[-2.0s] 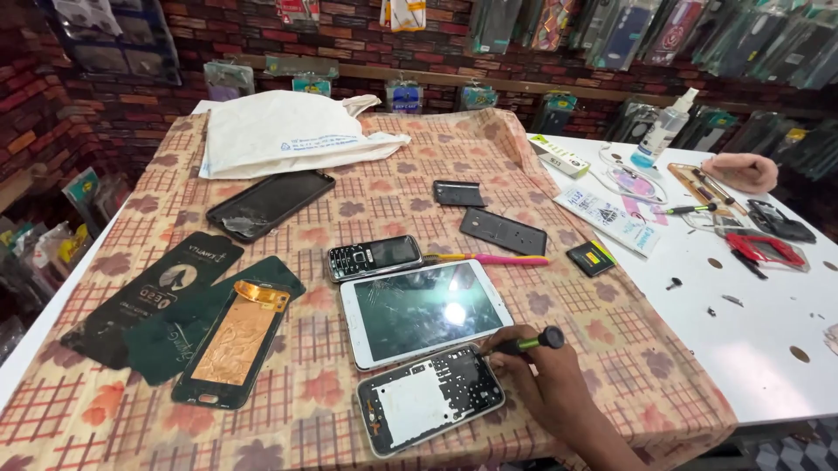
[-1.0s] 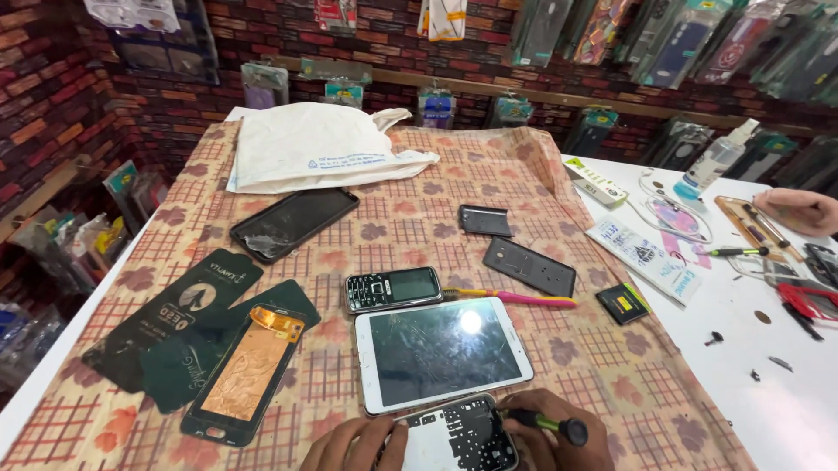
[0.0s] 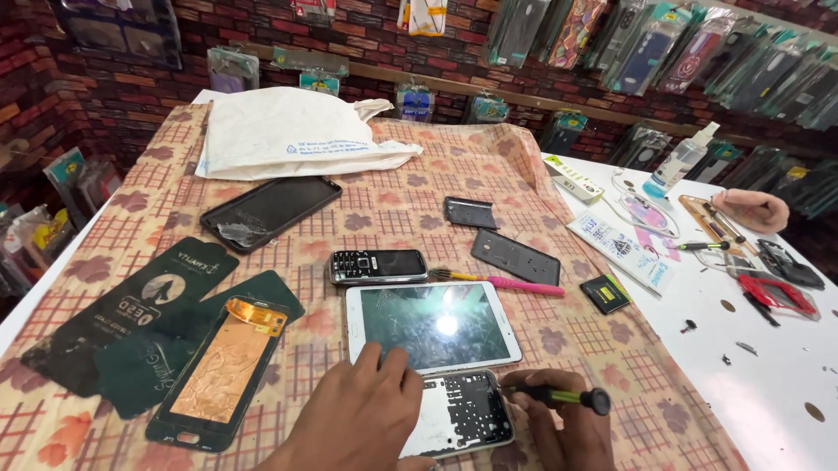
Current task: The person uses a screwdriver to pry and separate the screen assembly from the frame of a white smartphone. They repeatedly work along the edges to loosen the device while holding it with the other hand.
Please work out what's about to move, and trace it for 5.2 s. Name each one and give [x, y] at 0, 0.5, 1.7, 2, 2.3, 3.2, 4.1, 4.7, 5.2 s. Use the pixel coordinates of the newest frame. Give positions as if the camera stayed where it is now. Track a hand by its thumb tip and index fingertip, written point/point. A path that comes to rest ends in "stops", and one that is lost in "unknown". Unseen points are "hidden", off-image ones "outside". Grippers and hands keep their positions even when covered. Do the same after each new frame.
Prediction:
opened white smartphone with exposed internals: [443, 415] [445, 418] [453, 416] [453, 415] [461, 414] [454, 417] [455, 420] [450, 431] [444, 432]
black and green screwdriver: [558, 395] [564, 382] [569, 409] [572, 404] [574, 410] [571, 362] [579, 392] [590, 420] [581, 446]
left hand: outside/[383, 403] outside/[437, 372] outside/[412, 382] [428, 469]/[423, 384] [423, 453]/[419, 395] [413, 418]/[410, 391] [410, 469]/[431, 384] outside/[424, 395] outside/[442, 387]
right hand: [527, 395]/[531, 381] [537, 386]/[579, 352] [565, 394]/[600, 396] [581, 394]/[606, 390] [584, 400]/[611, 397] [582, 350]/[586, 338] [591, 408]/[579, 382] [596, 431]/[583, 413] [582, 458]/[587, 435]

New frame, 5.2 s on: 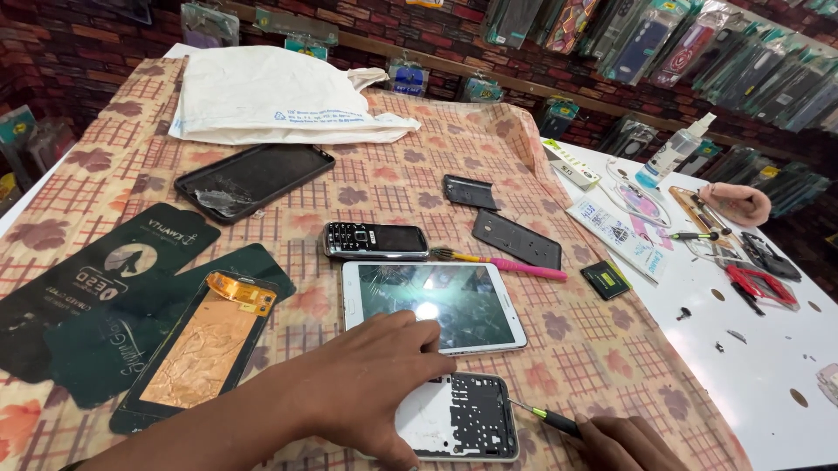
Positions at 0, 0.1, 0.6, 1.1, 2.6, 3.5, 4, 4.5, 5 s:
opened white smartphone with exposed internals: [443, 416] [443, 418] [446, 423] [432, 367] [431, 362] [431, 361] [430, 354] [429, 353] [423, 354]
black and green screwdriver: [576, 429] [576, 429] [595, 417] [585, 410] [556, 419] [538, 437] [536, 427] [532, 425] [570, 440]
left hand: [402, 470]/[445, 369] outside/[449, 373] outside/[451, 368] [384, 399]/[445, 318] [395, 398]/[441, 325] [398, 398]/[441, 313] [395, 395]/[442, 310] [393, 391]/[439, 309] [382, 382]/[438, 311]
right hand: [576, 442]/[583, 418] [575, 443]/[581, 419] [616, 431]/[598, 404] [601, 431]/[596, 399] [567, 433]/[552, 407] [549, 427]/[554, 449] [549, 439]/[562, 425] [543, 433]/[546, 435] [563, 442]/[564, 424]

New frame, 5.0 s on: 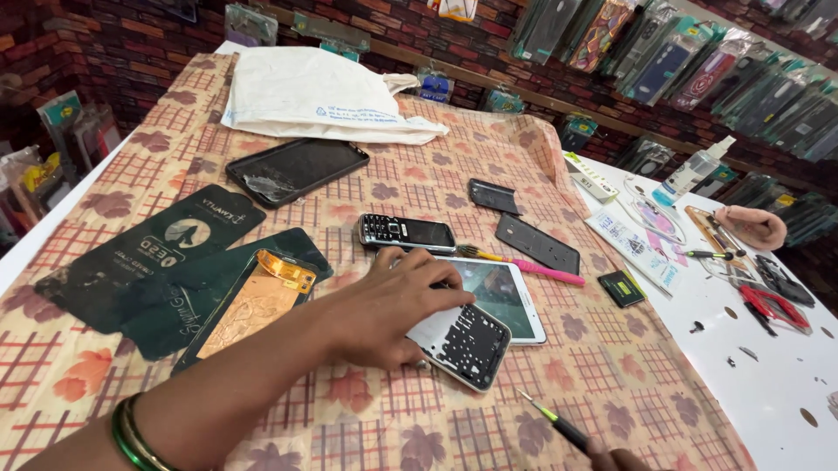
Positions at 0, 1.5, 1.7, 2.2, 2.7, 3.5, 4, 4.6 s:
opened white smartphone with exposed internals: [454, 339] [478, 403] [480, 391] [474, 383] [476, 393] stops
black and green screwdriver: [583, 441] [561, 415] [556, 411] [531, 410] [524, 405] outside outside outside
left hand: [415, 363]/[469, 300] [441, 414]/[501, 348] [427, 422]/[445, 307] [500, 450]/[420, 338] outside/[427, 339] outside/[419, 336] outside/[418, 334] outside/[416, 329]
right hand: [576, 442]/[577, 425] [558, 406]/[567, 392] [551, 411]/[553, 387] [520, 400]/[529, 392] [502, 395]/[509, 393] outside/[504, 459] outside [526, 464]/[521, 442]

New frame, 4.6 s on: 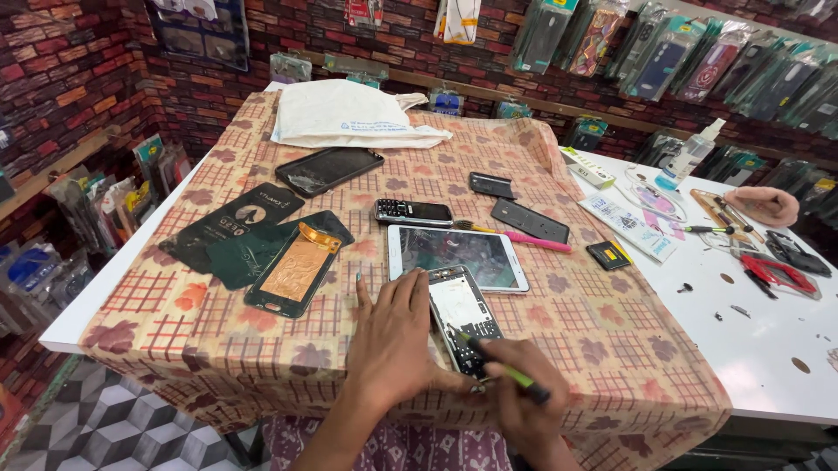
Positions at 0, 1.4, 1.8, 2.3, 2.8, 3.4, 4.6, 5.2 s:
opened white smartphone with exposed internals: [463, 322] [463, 317] [462, 316] [476, 327] [486, 353] [486, 358] [495, 349] [494, 354]
black and green screwdriver: [500, 365] [499, 335] [499, 331] [525, 327] [532, 326] [556, 313] [552, 372] [551, 413]
left hand: [469, 398]/[415, 273] [468, 397]/[435, 284] [469, 393]/[422, 285] [477, 404]/[435, 290] [475, 428]/[444, 312] [455, 398]/[456, 330] [476, 403]/[438, 346] [494, 405]/[442, 356]
right hand: [495, 360]/[492, 345] [493, 337]/[478, 329] [488, 332]/[480, 322] [523, 323]/[501, 321] [534, 323]/[514, 318] [560, 305]/[544, 301] [553, 381]/[536, 362] [544, 413]/[539, 388]

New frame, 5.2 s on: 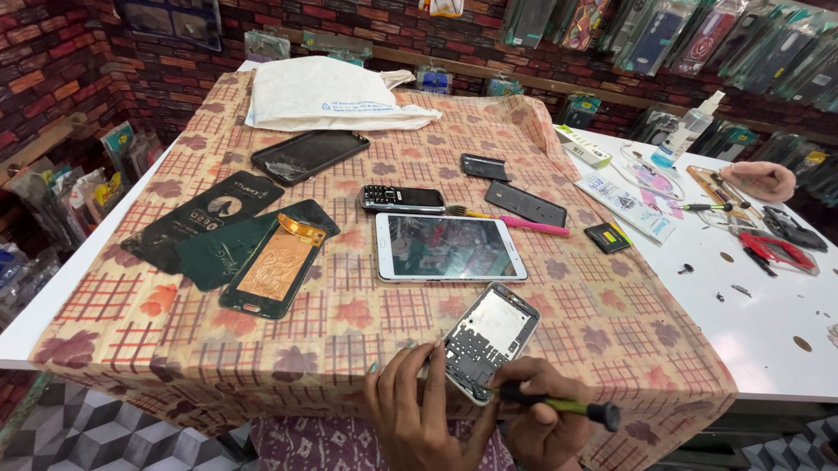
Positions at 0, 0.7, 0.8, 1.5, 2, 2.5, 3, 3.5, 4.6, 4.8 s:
opened white smartphone with exposed internals: [488, 343] [487, 342] [488, 343] [490, 342] [489, 336] [498, 335] [503, 337] [520, 341] [474, 351] [477, 352]
black and green screwdriver: [550, 403] [540, 413] [545, 422] [533, 422] [518, 433] [488, 433] [485, 436] [527, 425] [574, 405] [577, 412]
left hand: [489, 396]/[433, 347] [496, 400]/[434, 352] [498, 401]/[435, 353] [499, 401]/[433, 353] [497, 404]/[433, 350] [494, 394]/[436, 339] [481, 394]/[440, 342] [468, 390]/[444, 342] [468, 395]/[425, 338] [466, 399]/[424, 338]
right hand: [542, 404]/[536, 377] [532, 414]/[526, 391] [536, 422]/[531, 397] [516, 417]/[513, 397] [500, 443]/[511, 414] [485, 449]/[499, 433] [470, 448]/[475, 436] [530, 444]/[523, 418] [555, 401]/[569, 391] [561, 398]/[576, 390]

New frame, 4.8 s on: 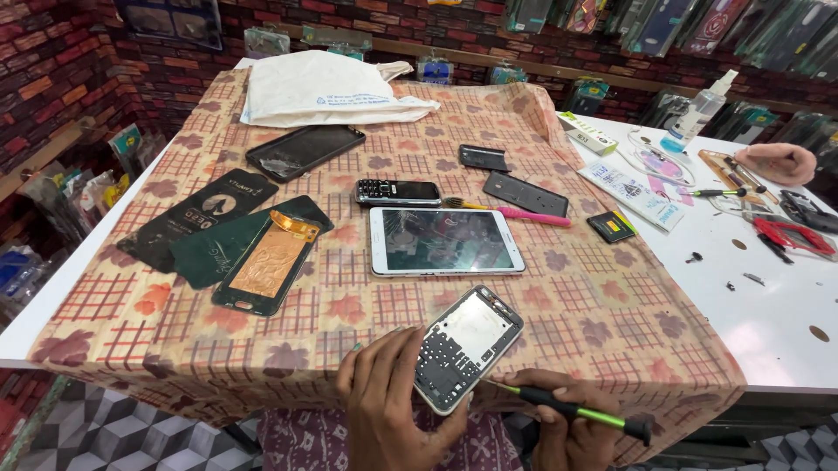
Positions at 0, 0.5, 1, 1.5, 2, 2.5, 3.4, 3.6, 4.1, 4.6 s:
black and green screwdriver: [570, 408] [590, 377] [578, 360] [564, 370] [591, 357] [579, 360] [617, 377] [606, 377] stops
right hand: [553, 394]/[568, 386] [571, 370]/[581, 358] [555, 361]/[563, 349] [542, 366]/[553, 351] [566, 355]/[575, 344] [554, 356]/[562, 345] [592, 367]/[605, 358] [579, 365]/[593, 357] [575, 365]/[587, 355] [576, 362]/[586, 353]

